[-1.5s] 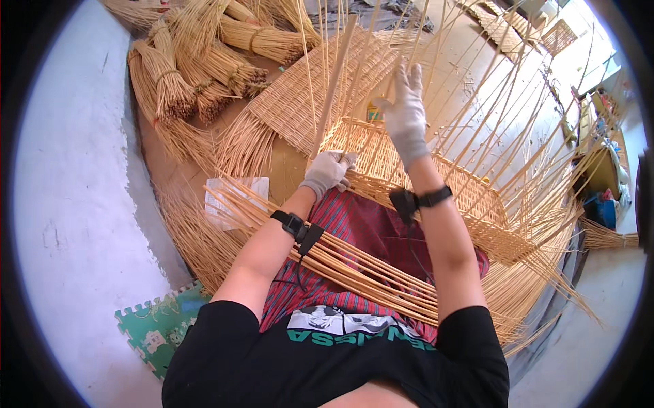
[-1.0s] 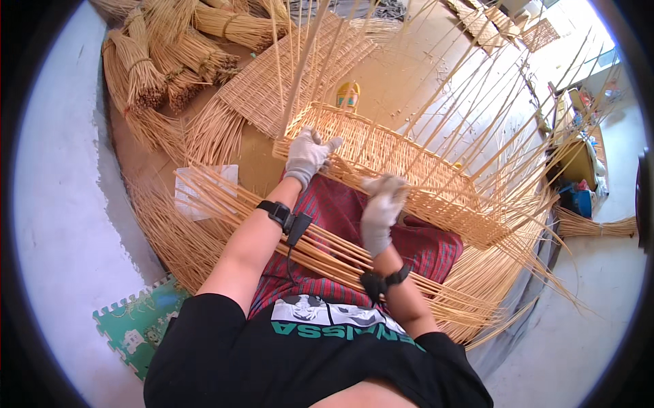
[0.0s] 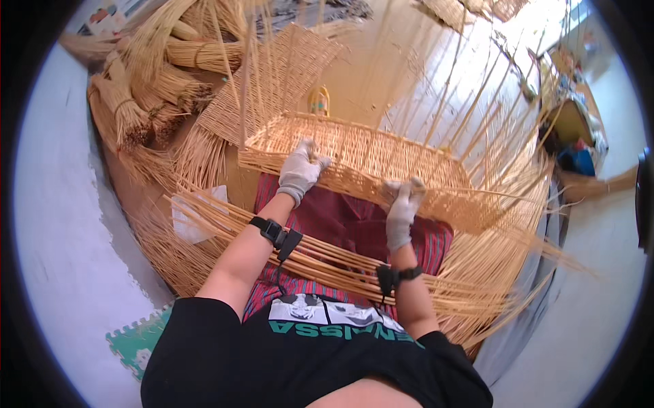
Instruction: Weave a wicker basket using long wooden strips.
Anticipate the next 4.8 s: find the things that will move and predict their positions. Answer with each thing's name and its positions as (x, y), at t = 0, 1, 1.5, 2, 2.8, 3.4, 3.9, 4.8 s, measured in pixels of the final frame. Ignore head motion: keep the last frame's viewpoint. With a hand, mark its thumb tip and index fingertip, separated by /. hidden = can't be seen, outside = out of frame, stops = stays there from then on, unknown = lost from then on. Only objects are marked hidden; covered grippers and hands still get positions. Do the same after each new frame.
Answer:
rectangular wicker basket: (366, 166) (369, 169) (360, 163) (361, 163) (371, 168) (336, 152) (379, 169) (364, 171)
long wicker strip: (419, 188) (440, 194) (436, 117) (469, 202) (482, 179) (493, 195) (527, 217) (535, 155)
left hand: (329, 155)/(316, 146) (376, 153)/(350, 138) (396, 172)/(392, 175) (428, 181)/(422, 176) (450, 191)/(443, 185) (466, 187)/(468, 176) (482, 220)/(504, 201) (521, 193)/(504, 162)
right hand: (406, 183)/(411, 179) (423, 188)/(422, 186) (435, 140)/(452, 121) (459, 195)/(466, 192) (477, 185)/(489, 177) (506, 211)/(511, 207) (540, 213)/(544, 206) (476, 202)/(481, 207)

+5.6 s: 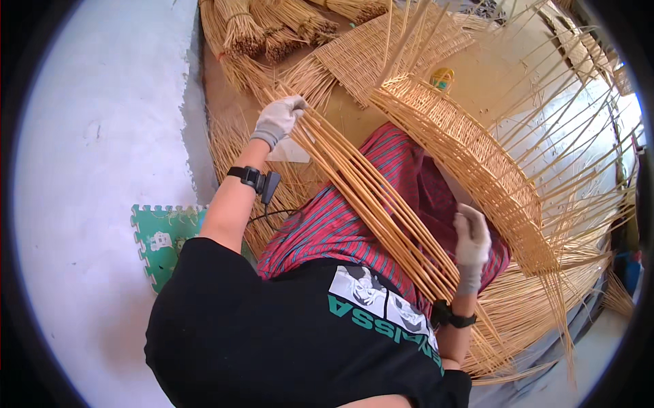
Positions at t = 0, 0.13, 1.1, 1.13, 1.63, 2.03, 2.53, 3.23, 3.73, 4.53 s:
long wicker strip: hidden hidden (398, 192) (399, 192) (472, 177) (329, 258) (358, 212) (445, 164) (494, 173) (500, 181)
left hand: (304, 113)/(307, 108) (307, 119)/(309, 113) (317, 124)/(322, 118) (318, 123)/(323, 118) (354, 119)/(363, 116) (354, 103)/(354, 95) (371, 90)/(377, 82) (385, 63)/(390, 95) (404, 91)/(396, 105) (409, 115)/(396, 106)
right hand: (466, 219)/(468, 211) (426, 212)/(423, 204) (413, 210)/(416, 203) (415, 211)/(418, 204) (434, 172)/(436, 150) (305, 196)/(317, 182) (349, 183)/(348, 171) (450, 169)/(451, 183) (467, 156)/(475, 161) (479, 167)/(482, 162)

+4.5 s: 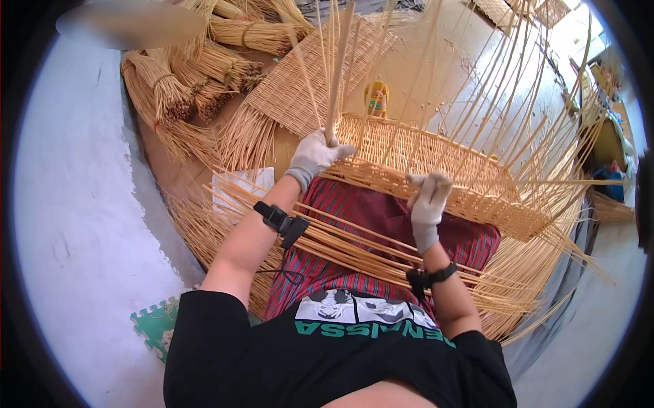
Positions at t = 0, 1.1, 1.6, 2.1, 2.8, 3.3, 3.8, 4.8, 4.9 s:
rectangular wicker basket: (424, 168) (430, 173) (424, 170) (422, 168) (423, 166) (413, 163) stops
long wicker strip: (455, 183) (433, 68) (481, 184) (479, 145) (481, 182) (500, 113) (506, 211) (527, 154) (539, 199)
left hand: (350, 150)/(335, 144) (386, 154)/(377, 165) (398, 141)/(371, 128) (420, 170)/(414, 169) (424, 150)/(404, 132) (444, 169)/(441, 170) (473, 182)/(465, 173) (494, 191)/(481, 186) (496, 192)/(484, 191)
right hand: (431, 177)/(433, 171) (426, 86)/(440, 54) (448, 179)/(449, 174) (472, 144)/(478, 133) (473, 182)/(476, 177) (488, 126)/(508, 103) (499, 207)/(503, 206) (515, 166)/(519, 153) (537, 198)/(547, 189)

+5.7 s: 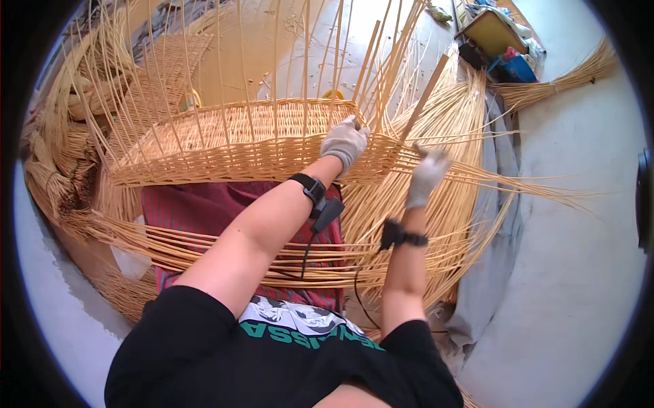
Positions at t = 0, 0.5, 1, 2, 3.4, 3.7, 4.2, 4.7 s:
rectangular wicker basket: (250, 141) (263, 136) (225, 159) (286, 264) (226, 146) (223, 149) (231, 157) (219, 158)
left hand: (366, 127)/(355, 128) (144, 126)/(134, 111) (80, 164)/(95, 159) (132, 260)/(135, 255) (130, 160)/(160, 161) (147, 149)/(158, 156) (159, 153)/(163, 146) (159, 249)/(158, 243)
right hand: (431, 146)/(439, 139) (350, 150)/(369, 130) (366, 116)/(376, 103) (338, 338)/(331, 323) (324, 157)/(336, 143) (313, 156)/(330, 149) (320, 179)/(343, 154) (273, 257)/(275, 251)

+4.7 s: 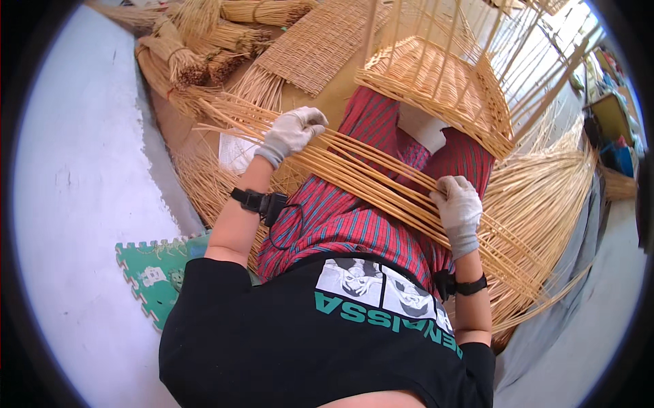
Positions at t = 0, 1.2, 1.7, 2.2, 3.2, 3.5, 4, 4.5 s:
rectangular wicker basket: (439, 92) (439, 92) (436, 80) (433, 78) (434, 79) (431, 79) (453, 90) (449, 88)
long wicker strip: (424, 181) (568, 206) (565, 220) (579, 160) (534, 68) (526, 90) (544, 142) (547, 136)
left hand: (322, 129)/(323, 124) (453, 118)/(456, 119) (492, 114)/(490, 110) (499, 125)/(484, 114) (494, 112)/(480, 108) (489, 108)/(473, 105) (489, 148)/(516, 111) (489, 149)/(510, 107)
right hand: (436, 192)/(441, 186) (575, 215)/(576, 217) (559, 209)/(560, 211) (570, 151)/(570, 156) (525, 73)/(542, 39) (549, 81)/(554, 75) (542, 132)/(533, 122) (551, 127)/(535, 114)

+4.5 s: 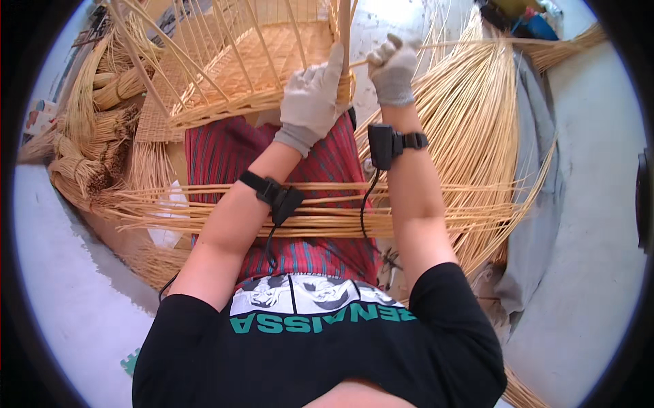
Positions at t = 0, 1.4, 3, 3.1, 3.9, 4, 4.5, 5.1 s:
rectangular wicker basket: (264, 73) (265, 59) (253, 79) (253, 79) (253, 79) (253, 79) (253, 79) (253, 68)
long wicker strip: (419, 47) (260, 38) hidden hidden hidden hidden hidden hidden
long wicker strip: hidden hidden (267, 202) (267, 201) (239, 132) (296, 102) (449, 99) (451, 74)
left hand: (348, 103)/(338, 47) (298, 16)/(305, 42) (186, 207)/(182, 201) (186, 206)/(183, 199) (157, 176)/(160, 175) (166, 152)/(170, 156) (265, 127)/(270, 124) (316, 78)/(312, 74)
right hand: (419, 34)/(392, 31) (329, 81)/(353, 64) (290, 207)/(283, 197) (290, 205)/(283, 195) (356, 119)/(357, 112) (386, 107)/(386, 94) (407, 96)/(416, 87) (400, 71)/(406, 69)

